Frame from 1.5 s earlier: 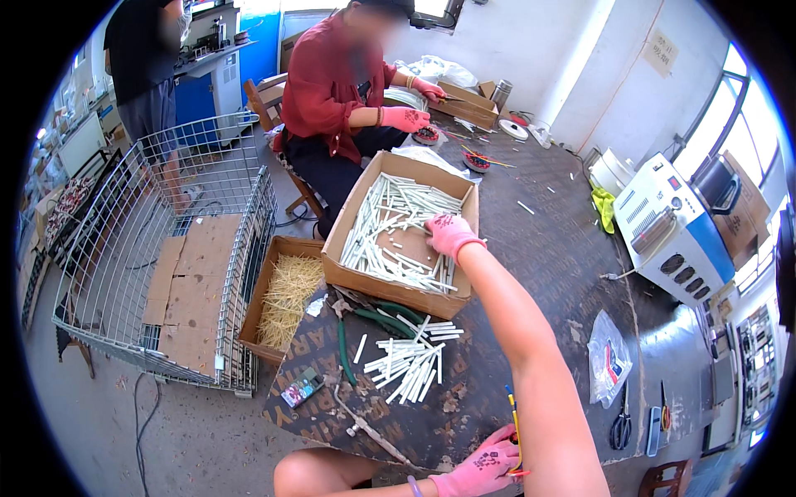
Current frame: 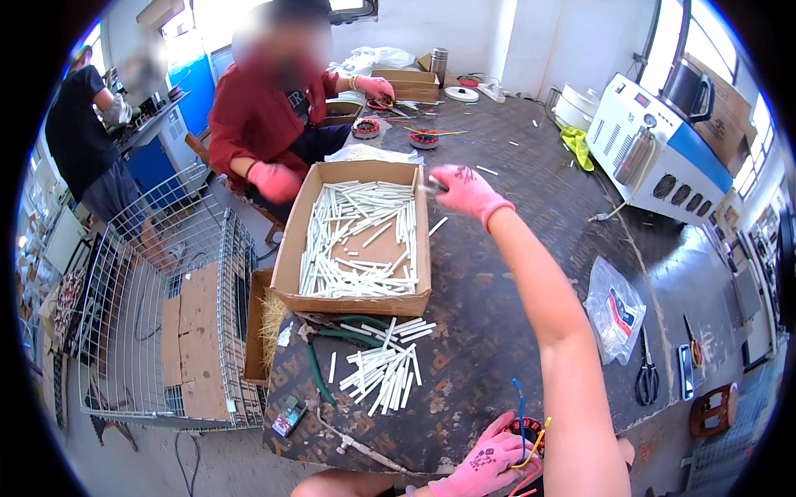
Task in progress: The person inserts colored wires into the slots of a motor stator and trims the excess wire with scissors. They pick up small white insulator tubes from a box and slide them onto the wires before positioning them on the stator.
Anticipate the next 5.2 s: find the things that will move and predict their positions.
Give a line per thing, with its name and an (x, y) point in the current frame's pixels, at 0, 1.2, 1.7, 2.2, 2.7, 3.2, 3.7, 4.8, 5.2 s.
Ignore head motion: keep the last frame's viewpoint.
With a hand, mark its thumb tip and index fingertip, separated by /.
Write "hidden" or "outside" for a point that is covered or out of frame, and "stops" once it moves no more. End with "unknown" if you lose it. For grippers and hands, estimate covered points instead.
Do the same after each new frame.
motor stator with colored wires: (527, 437) (541, 460) (542, 459) (535, 454) (542, 457) (546, 464) stops
bunch of white insulator tubes: (433, 186) (676, 414) (627, 445) (617, 453) (639, 420) (685, 419) (680, 414) (646, 420) (661, 434)
left hand: (526, 469)/(531, 458) (560, 443)/(564, 438) (558, 439)/(563, 429) (550, 432)/(558, 420) (562, 433)/(569, 420) (569, 440)/(577, 427) stops
right hand: (435, 198)/(426, 187) (667, 420)/(659, 417) (626, 445)/(606, 437) (611, 452)/(594, 442) (624, 424)/(622, 409) (700, 409)/(653, 422) (672, 423)/(660, 414) (644, 432)/(625, 427) (647, 448)/(638, 432)

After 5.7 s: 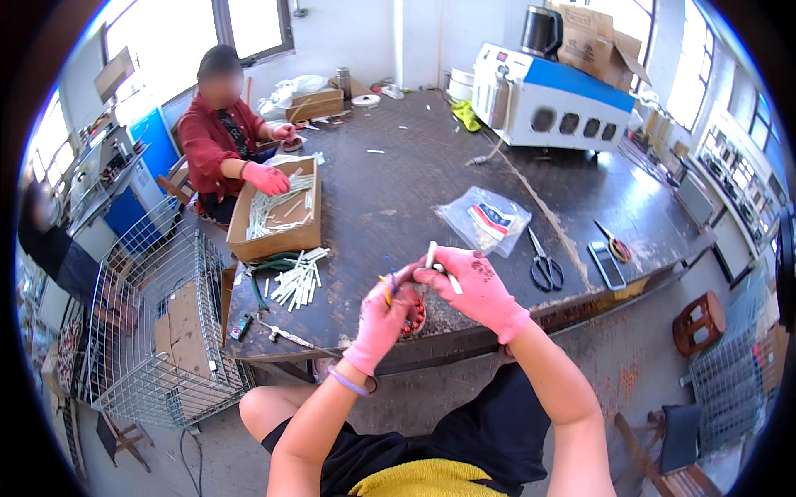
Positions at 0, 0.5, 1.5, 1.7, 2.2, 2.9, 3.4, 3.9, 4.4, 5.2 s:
bunch of white insulator tubes: (439, 267) (423, 306) (461, 300) (472, 293) (432, 263) (411, 264) (426, 286) (419, 306) (418, 303) (445, 279)
left hand: (403, 291)/(414, 271) (416, 279)/(427, 273) (412, 287)/(417, 285) (413, 290)/(418, 283) (412, 308)/(417, 297) (414, 308)/(408, 309) (398, 301)/(402, 293) (413, 291)/(421, 278) (416, 275)/(423, 269) (394, 292)/(401, 287)
right hand: (417, 277)/(419, 273) (411, 310)/(418, 306) (458, 277)/(433, 301) (463, 268)/(438, 292) (402, 270)/(407, 267) (391, 279)/(402, 275) (408, 292)/(421, 288) (409, 306)/(409, 295) (412, 312)/(417, 301) (441, 290)/(434, 280)

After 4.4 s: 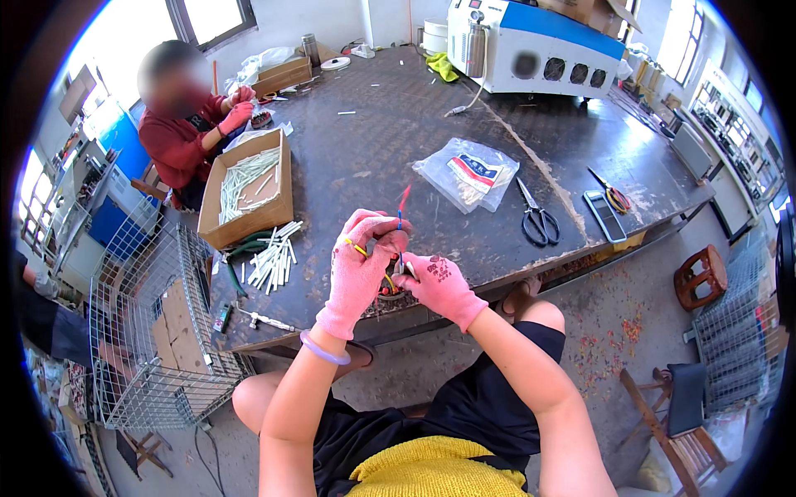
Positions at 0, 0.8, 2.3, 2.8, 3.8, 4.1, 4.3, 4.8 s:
bunch of white insulator tubes: (404, 268) (421, 246) (395, 273) (389, 277) (397, 270) (395, 272) (407, 269) (407, 270)
left hand: (393, 240)/(400, 233) (370, 261)/(379, 255) (365, 259)/(377, 241) (386, 294)/(390, 280) (381, 269)/(383, 261) (392, 288)/(388, 274) (375, 272)/(373, 248) (394, 254)/(401, 246)
right hand: (397, 279)/(403, 266) (419, 258)/(410, 246) (388, 294)/(395, 286) (393, 308)/(396, 268) (396, 302)/(398, 272) (406, 297)/(397, 264) (415, 297)/(415, 278) (402, 283)/(408, 278)

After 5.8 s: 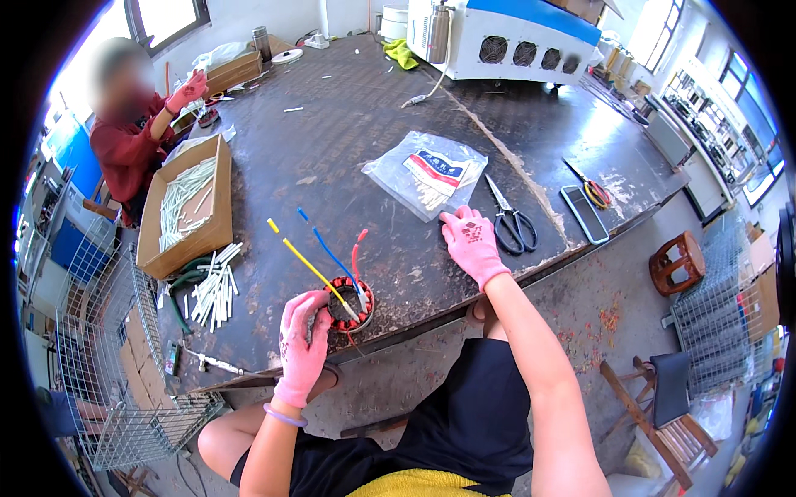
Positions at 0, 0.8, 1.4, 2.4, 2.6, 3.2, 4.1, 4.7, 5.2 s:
short white insulator tube: hidden hidden hidden hidden hidden hidden (376, 360) (353, 339) (339, 317)
bundle of white cable ties: (434, 191) (434, 191) (420, 191) (443, 217) stops
left hand: (324, 316)/(324, 297) (314, 236)/(314, 213) (385, 206)/(399, 194) (346, 223)/(362, 197) (235, 268)/(228, 251) (247, 272)/(237, 265) (331, 345)/(334, 325) (345, 338)/(346, 315) (347, 322)/(318, 281)
right hand: (443, 229)/(445, 220) (444, 215)/(429, 193) (443, 228)/(425, 202) (443, 273)/(434, 255) (450, 324)/(442, 308) (358, 421)/(344, 402) (378, 373)/(379, 374) (354, 357)/(360, 348) (364, 329)/(363, 284)

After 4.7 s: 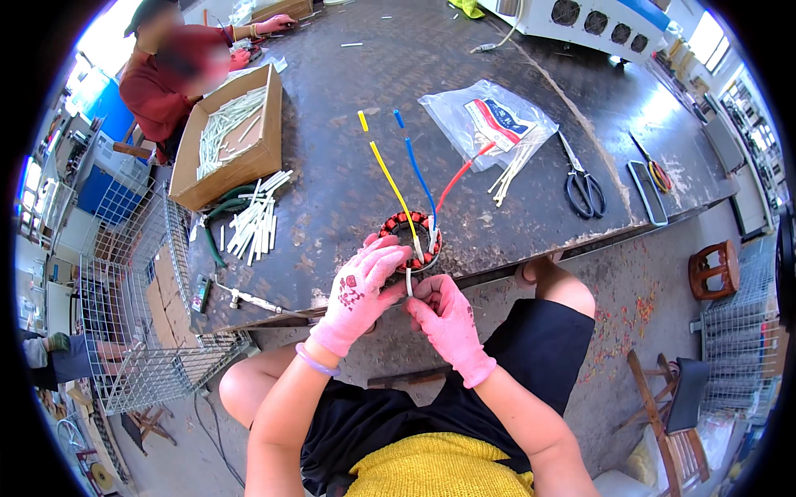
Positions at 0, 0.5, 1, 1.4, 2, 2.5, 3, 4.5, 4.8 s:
motor stator with colored wires: (409, 241) (409, 239) (392, 254) (403, 253) stops
bunch of white insulator tubes: (427, 244) (426, 241) (400, 261) (408, 262) stops
short white insulator tube: (409, 282) (396, 257) hidden hidden hidden hidden hidden hidden hidden
left hand: (400, 281)/(406, 254) (404, 262)/(377, 215) (383, 275)/(390, 222) (400, 288)/(386, 259) (402, 287)/(397, 266) (401, 289)/(398, 269) (400, 308)/(397, 291) (392, 279)/(399, 263) (392, 280)/(397, 265)
right hand: (407, 302)/(415, 293) (422, 272)/(426, 223) (423, 263)/(421, 241) (408, 246)/(404, 241) (415, 264)/(411, 260) (437, 255)/(423, 244) (425, 262)/(417, 251) (498, 199)/(497, 191) (489, 186)/(486, 186)

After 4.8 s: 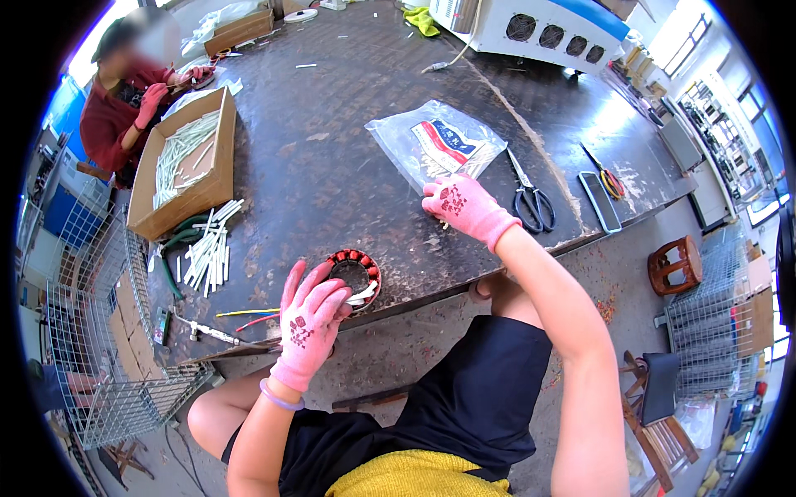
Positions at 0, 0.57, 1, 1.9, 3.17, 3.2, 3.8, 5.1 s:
single white cable tie: hidden (401, 311) (379, 345) (364, 316) (367, 312) (367, 313) (365, 306) (368, 290)
right hand: (437, 208)/(435, 208) (435, 368)/(432, 358) (399, 408)/(397, 394) (382, 376)/(382, 363) (375, 325)/(367, 319) (376, 324)/(368, 320) (368, 314)/(363, 318) (364, 300)/(359, 296)

